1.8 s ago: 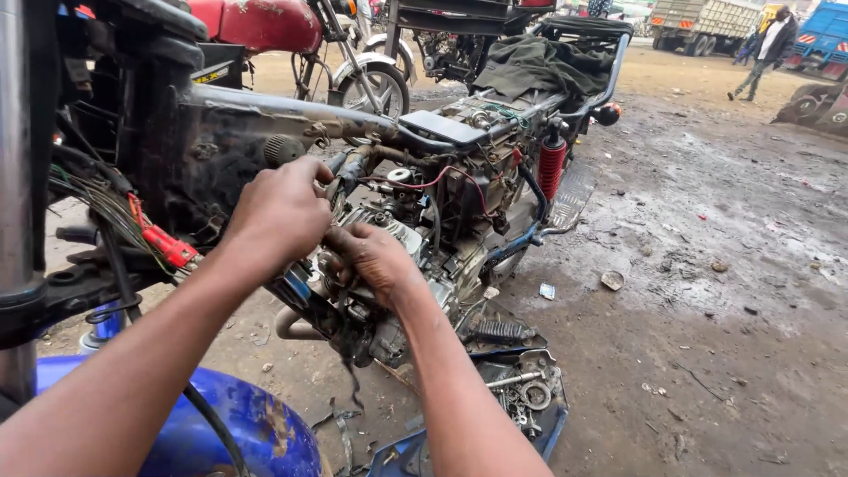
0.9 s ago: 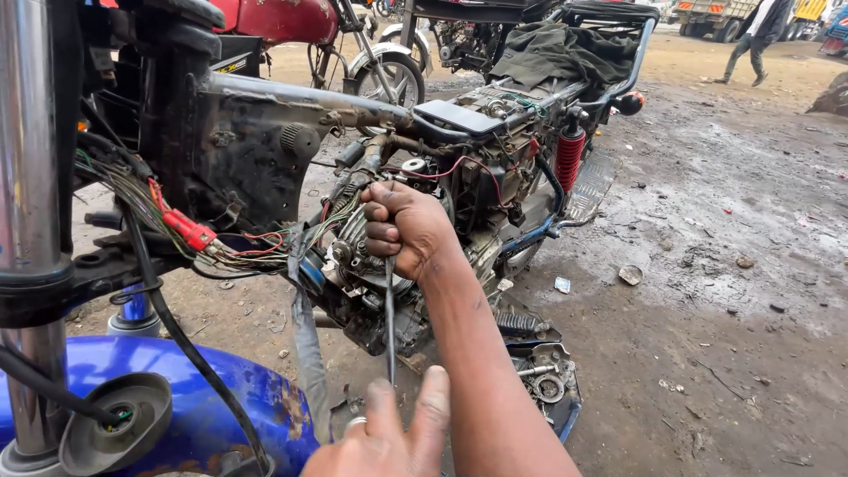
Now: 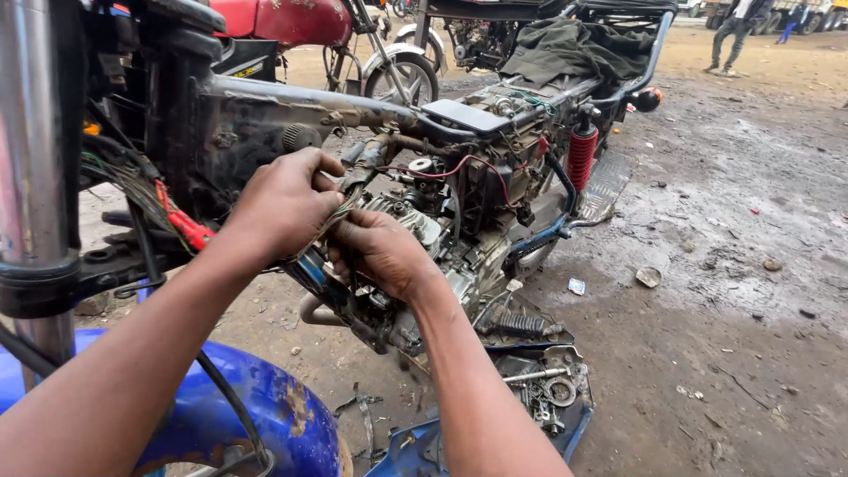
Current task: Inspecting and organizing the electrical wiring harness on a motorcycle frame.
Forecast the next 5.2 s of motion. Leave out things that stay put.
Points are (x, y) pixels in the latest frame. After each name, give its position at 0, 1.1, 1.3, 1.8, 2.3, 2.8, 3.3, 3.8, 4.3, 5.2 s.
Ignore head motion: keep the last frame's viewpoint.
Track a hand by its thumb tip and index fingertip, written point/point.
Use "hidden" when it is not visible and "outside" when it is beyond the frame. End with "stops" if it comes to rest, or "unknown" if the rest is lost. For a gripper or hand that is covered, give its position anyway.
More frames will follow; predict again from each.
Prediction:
multicolored wiring harness: (334, 217) (310, 242) (251, 255) (259, 245) (267, 240) (277, 239) (307, 243) (315, 244) (273, 252) (269, 249)
strip of old black tape: (347, 196) (375, 326) (344, 378) (331, 337) (361, 344) (303, 396) (383, 285) (380, 306) (378, 326) (337, 347)
left hand: (331, 199)/(339, 179) (393, 416)/(391, 393) (371, 213)/(377, 190) (355, 193)/(360, 185) (370, 192)/(349, 169) (369, 177)/(369, 172) (421, 461)/(378, 383) (384, 256)/(385, 228) (351, 171)/(359, 146) (404, 185)/(412, 167)
right hand: (324, 224)/(323, 227) (370, 197)/(366, 194) (376, 213)/(374, 195) (362, 232)/(377, 251) (362, 240)/(356, 223) (368, 194)/(379, 184) (380, 198)/(384, 169) (378, 196)/(377, 178) (361, 216)/(368, 215) (388, 167)/(377, 154)

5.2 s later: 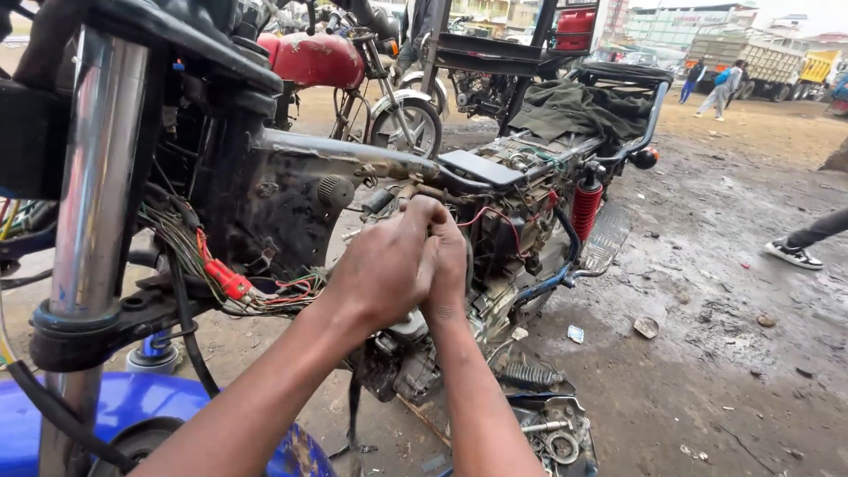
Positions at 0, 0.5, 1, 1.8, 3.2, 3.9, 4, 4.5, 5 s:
multicolored wiring harness: (292, 298) (278, 291) (296, 290) (320, 297) (317, 295) (329, 290) (273, 303) (282, 304) (311, 298)
strip of old black tape: (354, 404) (343, 402) (352, 428) (386, 314) (366, 275) (367, 275) (351, 396) (371, 406) (357, 357)
left hand: (431, 242)/(439, 224) (380, 222)/(380, 213) (413, 237)/(417, 212) (448, 379)/(444, 390) (418, 307)/(450, 261) (437, 326)/(443, 305) (395, 243)/(397, 220) (407, 232)/(397, 214) unknown
right hand: (412, 221)/(402, 207) (396, 267)/(389, 267) (403, 312)/(400, 293) (399, 237)/(397, 230) (409, 255)/(412, 241) (402, 264)/(405, 269) (383, 266)/(388, 259) (394, 259)/(390, 250) (388, 273)/(389, 267)

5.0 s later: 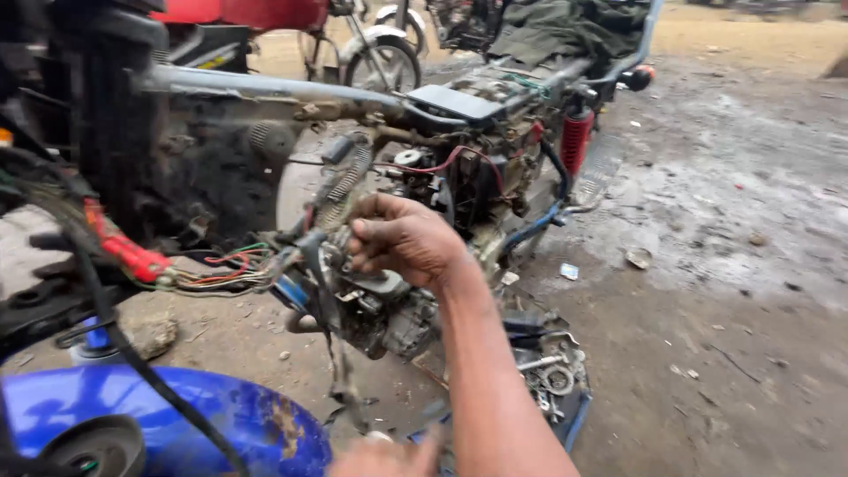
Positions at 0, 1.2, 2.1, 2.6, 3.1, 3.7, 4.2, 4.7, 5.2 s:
multicolored wiring harness: (272, 265) (305, 231) (258, 273) (270, 290) (254, 284) (193, 281) (168, 309) stops
strip of old black tape: (331, 325) (409, 309) (310, 302) (319, 342) (326, 348) (336, 289) (326, 308) (330, 296) (328, 287)
right hand: (358, 230)/(358, 223) (406, 173)/(353, 184) (287, 174)/(269, 144) (321, 225)/(333, 227) (322, 254)/(340, 265) (342, 237)/(364, 232) (376, 251)/(377, 260) (430, 285)/(438, 288) (445, 214)/(441, 201)

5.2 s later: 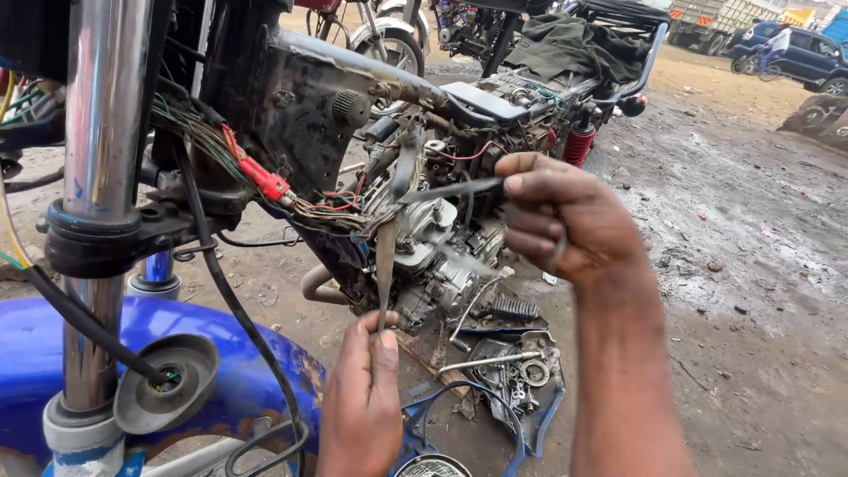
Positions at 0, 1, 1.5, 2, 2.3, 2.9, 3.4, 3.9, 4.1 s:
multicolored wiring harness: (344, 216) (344, 216) (344, 216) (344, 216) (344, 216) (335, 219) (336, 184) (341, 173) (320, 181)
strip of old black tape: (387, 245) (390, 275) (419, 306) (434, 396) (348, 326) hidden hidden hidden hidden
right hand: (505, 189)/(502, 178) (415, 146)/(413, 136) (385, 254)/(398, 226) (429, 288)/(424, 286) (356, 403)/(352, 405) (372, 209)/(351, 188) (345, 200)/(348, 173) (370, 185)/(358, 149) (364, 183)/(360, 134)

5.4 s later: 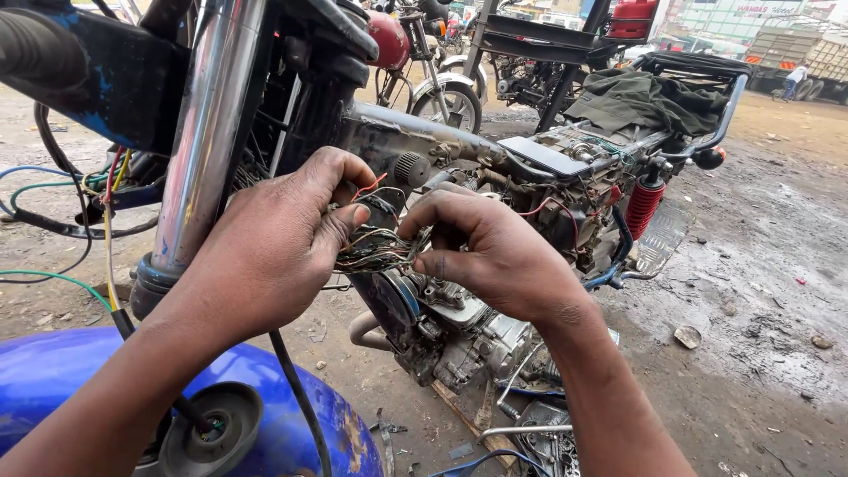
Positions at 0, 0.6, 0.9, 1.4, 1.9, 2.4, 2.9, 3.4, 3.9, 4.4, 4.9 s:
multicolored wiring harness: (375, 252) (386, 253) (387, 257) (391, 265) (385, 275) (375, 285) (367, 279) (362, 283) (375, 291) (370, 281) (346, 289)
red wire connector: hidden hidden hidden hidden hidden (322, 222) (318, 226) (368, 198) (378, 174) (322, 245) (304, 250)
left hand: (358, 214)/(364, 190) (359, 215)/(366, 182) (358, 219)/(369, 185) (330, 247)/(387, 201) (355, 245)/(385, 221) (348, 230)/(364, 171) (342, 238)/(350, 156) (328, 236)/(346, 203) (350, 316)/(357, 295) (351, 311)/(344, 306) (335, 307)/(334, 314)
right hand: (413, 268)/(403, 242) (426, 268)/(427, 234) (437, 274)/(454, 246) (436, 276)/(453, 246) (402, 264)/(400, 209) (429, 257)/(411, 261) (414, 230)/(417, 243) (483, 166)/(467, 178) (499, 171)/(484, 187) (369, 195)/(375, 193) (312, 261)/(303, 253)

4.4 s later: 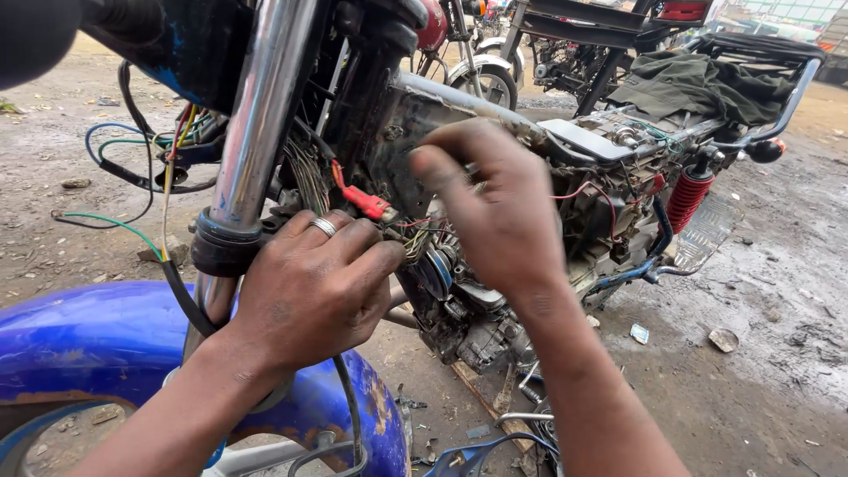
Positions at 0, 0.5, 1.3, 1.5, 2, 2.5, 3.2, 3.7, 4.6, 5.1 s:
multicolored wiring harness: (411, 241) (389, 246) (395, 252) (390, 248) (390, 248) (363, 249) (398, 246) (373, 245) (384, 237) (377, 233)
red wire connector: (367, 203) (351, 207) (415, 144) (416, 139) (391, 164) (358, 202) (404, 177) (381, 184) stops
left hand: (389, 272)/(383, 266) (374, 265)/(373, 272) (376, 282)/(384, 285) (357, 311)/(364, 307) (345, 258)/(357, 241) (327, 239)/(354, 231) (343, 270)/(362, 260) (371, 288)/(359, 253) (398, 257)/(376, 229) (397, 247)/(376, 230)
right hand: (415, 155)/(420, 154) (357, 218)/(346, 213) (419, 156)/(426, 139) (420, 152)/(447, 135) (441, 188)/(416, 193) (370, 251)/(372, 246) (420, 180)/(423, 197) (398, 243)/(391, 244) (430, 220)/(409, 233) (416, 252)/(410, 238)

